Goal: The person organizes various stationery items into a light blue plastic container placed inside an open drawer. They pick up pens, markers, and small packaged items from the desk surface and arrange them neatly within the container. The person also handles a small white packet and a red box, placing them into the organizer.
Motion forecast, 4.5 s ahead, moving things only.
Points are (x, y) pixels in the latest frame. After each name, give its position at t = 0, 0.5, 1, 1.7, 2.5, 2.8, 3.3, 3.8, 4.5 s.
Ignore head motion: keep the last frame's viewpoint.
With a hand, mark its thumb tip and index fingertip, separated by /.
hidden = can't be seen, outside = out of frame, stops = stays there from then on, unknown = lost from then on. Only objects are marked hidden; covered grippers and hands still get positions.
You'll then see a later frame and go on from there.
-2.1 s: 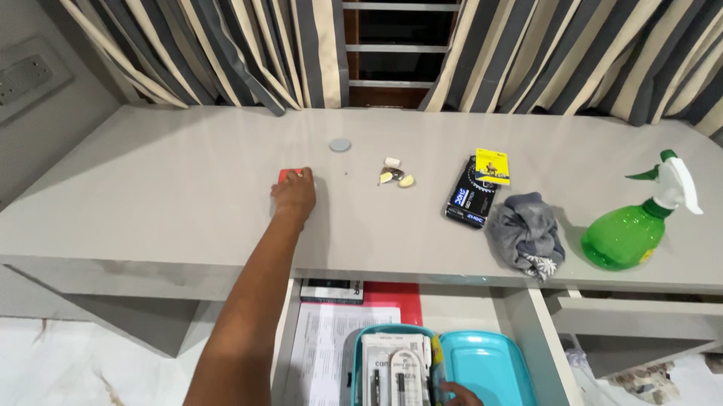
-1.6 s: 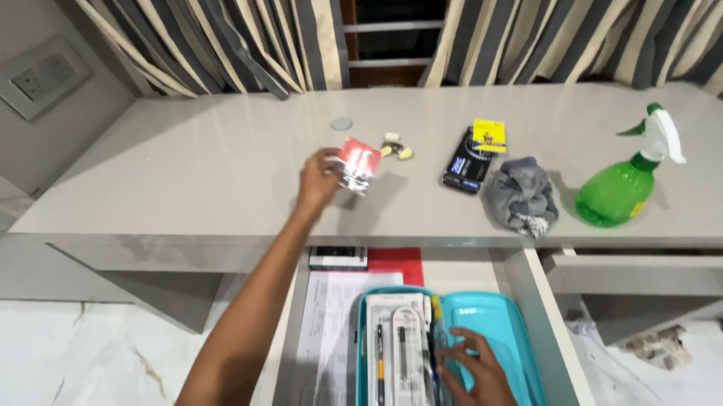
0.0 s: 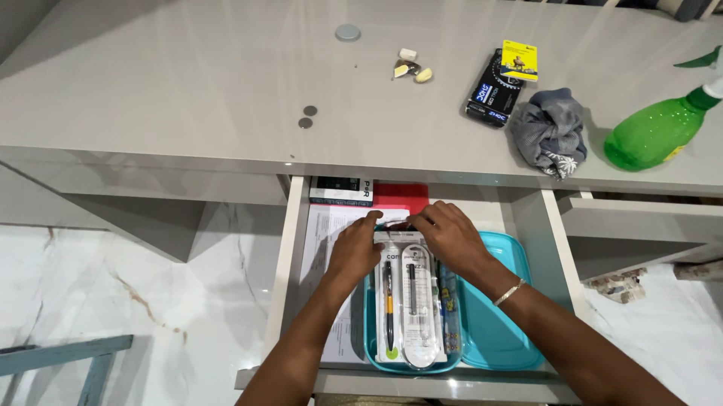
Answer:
oval pale yellow eraser: (424, 76) (424, 76) (424, 76) (424, 76) hidden hidden (459, 158) (454, 268) (428, 270)
white eraser: (408, 54) (408, 54) (408, 54) (408, 54) hidden hidden (453, 115) (449, 215) (412, 253)
small metal sharpener: (411, 67) (411, 67) (411, 67) (411, 67) hidden hidden (445, 141) (452, 230) (422, 258)
left hand: (379, 247)/(378, 216) (382, 247)/(381, 215) (381, 246)/(387, 218) (380, 250)/(389, 224) (392, 251)/(393, 241) (395, 251)/(393, 241) (402, 246)/(395, 227) (402, 211)/(439, 215) (396, 230)/(424, 223)
right hand: (425, 232)/(413, 222) (417, 237)/(404, 229) (425, 235)/(413, 224) (437, 208)/(426, 198) (387, 82)/(394, 47) (393, 86)/(405, 76) (434, 114)/(434, 123) (471, 199)/(444, 202) (474, 218)/(449, 213)

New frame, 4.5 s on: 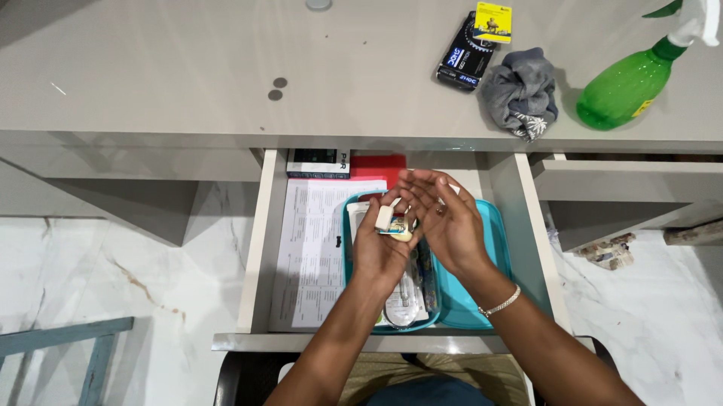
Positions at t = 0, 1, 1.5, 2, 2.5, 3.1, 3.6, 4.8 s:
oval pale yellow eraser: (402, 235) (360, 219) (358, 286) (352, 291) (351, 295) stops
white eraser: (384, 218) (338, 207) (306, 218) (320, 233) hidden hidden hidden hidden
small metal sharpener: (398, 224) (354, 212) (323, 223) (329, 249) (329, 238) hidden hidden hidden
left hand: (370, 198)/(398, 189) (318, 196)/(344, 201) (287, 205)/(309, 210) (310, 209)/(330, 225) (348, 233)/(351, 234) (359, 247)/(350, 249) (353, 300)/(344, 281) (354, 303)/(349, 292)
right hand: (442, 179)/(417, 176) (365, 235)/(364, 219) (364, 287)/(356, 282) (360, 301)/(360, 279) (361, 319)/(360, 299) (359, 279)/(357, 258) (366, 268)/(357, 240) (347, 221)/(335, 211)

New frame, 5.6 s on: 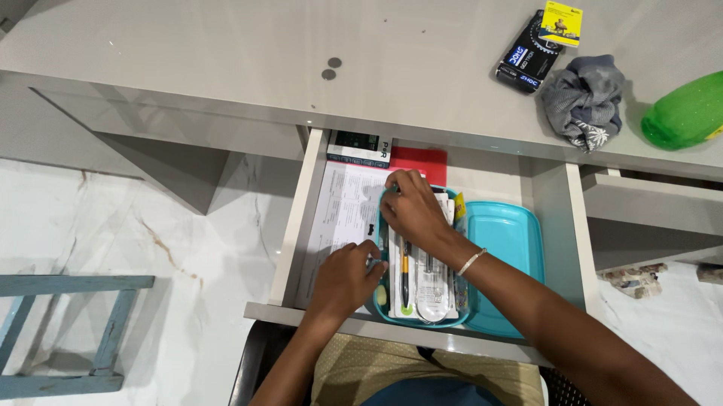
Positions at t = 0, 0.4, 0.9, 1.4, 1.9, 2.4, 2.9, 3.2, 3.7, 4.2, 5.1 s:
left hand: (384, 265)/(375, 257) (381, 266)/(372, 260) (378, 265)/(367, 262) (370, 263)/(361, 260) (368, 262)/(358, 259) (368, 263)/(358, 260) (368, 263)/(358, 259) (367, 263)/(359, 249) (368, 265)/(364, 255) (365, 268)/(360, 261) (369, 266)/(371, 246)
right hand: (386, 209)/(389, 207) (380, 210)/(382, 205) (389, 219)/(385, 218) (391, 261)/(394, 259) (397, 254)/(369, 239) (373, 246)/(356, 227) (378, 263)/(382, 255) (380, 262)/(380, 250) (393, 249)/(377, 241) (386, 256)/(376, 254) (402, 245)/(391, 242)

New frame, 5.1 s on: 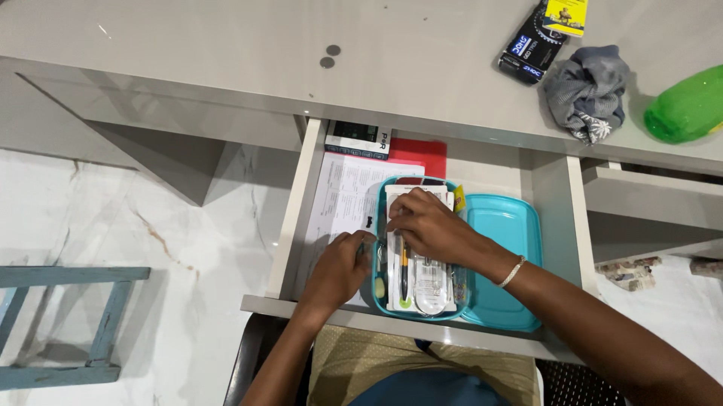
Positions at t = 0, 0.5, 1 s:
left hand: (368, 258)/(370, 238) (379, 255)/(375, 253) (375, 267)/(376, 254)
right hand: (402, 236)/(390, 233) (418, 239)/(407, 232) (427, 239)/(415, 232)

